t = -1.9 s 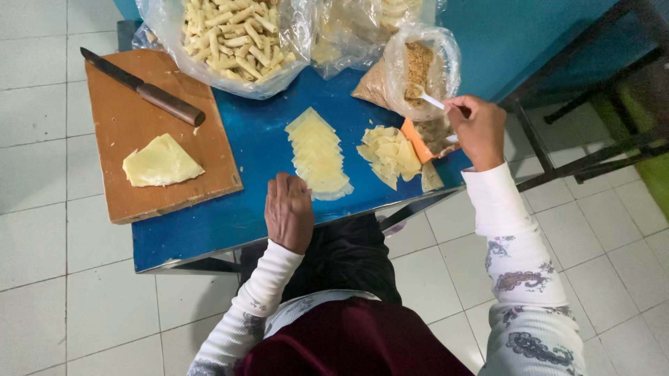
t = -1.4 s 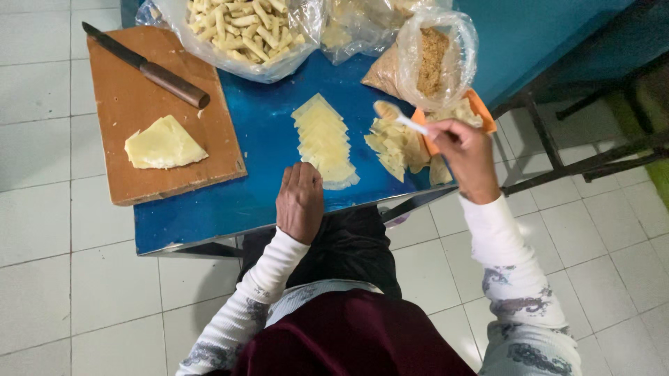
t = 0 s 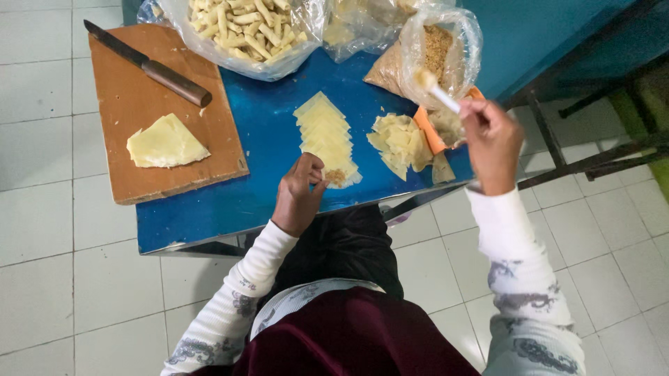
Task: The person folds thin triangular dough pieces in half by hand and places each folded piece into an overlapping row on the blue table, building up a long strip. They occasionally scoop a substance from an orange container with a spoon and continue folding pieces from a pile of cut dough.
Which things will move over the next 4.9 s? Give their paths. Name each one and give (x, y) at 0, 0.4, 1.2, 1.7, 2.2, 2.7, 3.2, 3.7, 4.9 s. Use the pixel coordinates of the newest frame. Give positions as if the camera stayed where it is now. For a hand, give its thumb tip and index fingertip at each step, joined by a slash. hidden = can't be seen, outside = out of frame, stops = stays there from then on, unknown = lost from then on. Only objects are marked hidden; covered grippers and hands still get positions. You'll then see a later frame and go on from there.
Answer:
white plastic spoon: (439, 93) (427, 69) (427, 69) (427, 69) (427, 69) (427, 69) (427, 69) (427, 69) hidden
left hand: (328, 181)/(319, 168) (328, 188)/(319, 170) (332, 193)/(328, 168) (329, 178)/(329, 172) (327, 168)/(327, 168) (329, 167)/(328, 168) (330, 170)/(326, 164) (324, 191)/(325, 171) (333, 194)/(338, 175)
right hand: (464, 109)/(464, 103) (377, 148)/(378, 143) (352, 185)/(346, 170) (345, 167)/(346, 164) (341, 178)/(340, 168) (338, 177)/(339, 169) (338, 173)/(338, 161) (347, 178)/(335, 157) (365, 21)/outside

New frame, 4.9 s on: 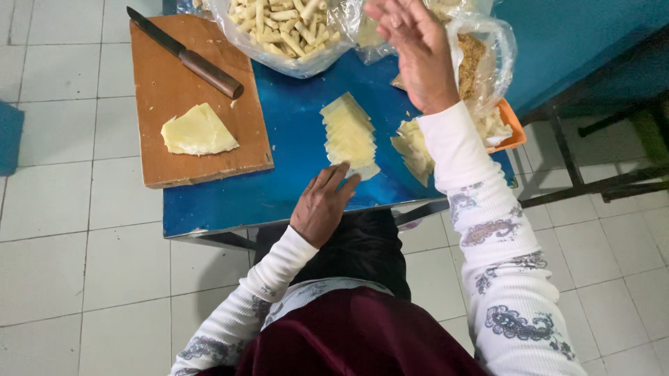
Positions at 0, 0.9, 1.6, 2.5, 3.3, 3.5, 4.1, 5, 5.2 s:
white plastic spoon: hidden hidden (459, 69) (479, 64) (474, 100) (440, 121) (364, 167) (462, 71) (454, 87)
left hand: (349, 194)/(356, 175) (348, 195)/(357, 176) (347, 195)/(355, 176) (344, 195)/(355, 175) (336, 172)/(322, 160) (337, 174)/(326, 165) (331, 165)/(328, 166) (348, 179)/(341, 157) (349, 183)/(344, 159)
right hand: (398, 25)/outside (453, 94)/(466, 93) (465, 72)/(470, 72) (492, 71)/(492, 73) (491, 118)/(489, 112) (463, 142)/(459, 138) (394, 177)/(393, 171) (478, 81)/(482, 67) (396, 153)/(394, 138)

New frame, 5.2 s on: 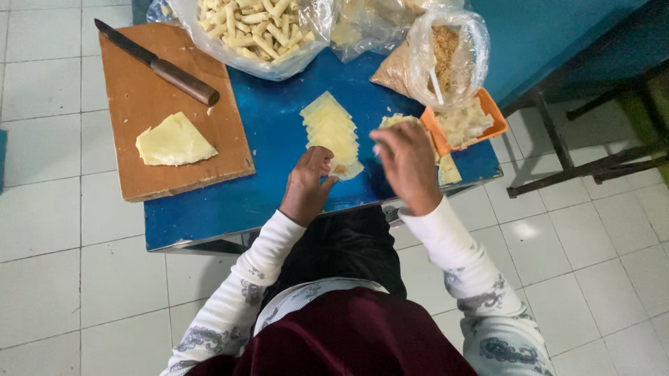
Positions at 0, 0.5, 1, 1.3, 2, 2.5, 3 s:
thin triangular dough wrapper: (343, 168) (346, 167) (338, 170) (339, 160) (335, 161) stops
left hand: (337, 182)/(330, 159) (345, 182)/(347, 158) (340, 185)/(335, 160) (334, 162)/(332, 162) (334, 162)/(332, 155) (328, 158)/(327, 154) (322, 176)/(328, 159)
right hand: (382, 150)/(378, 135) (359, 165)/(362, 159) (350, 172)/(348, 166) (347, 158)/(350, 153) (339, 164)/(343, 157) (343, 164)/(340, 155) (349, 162)/(338, 139)

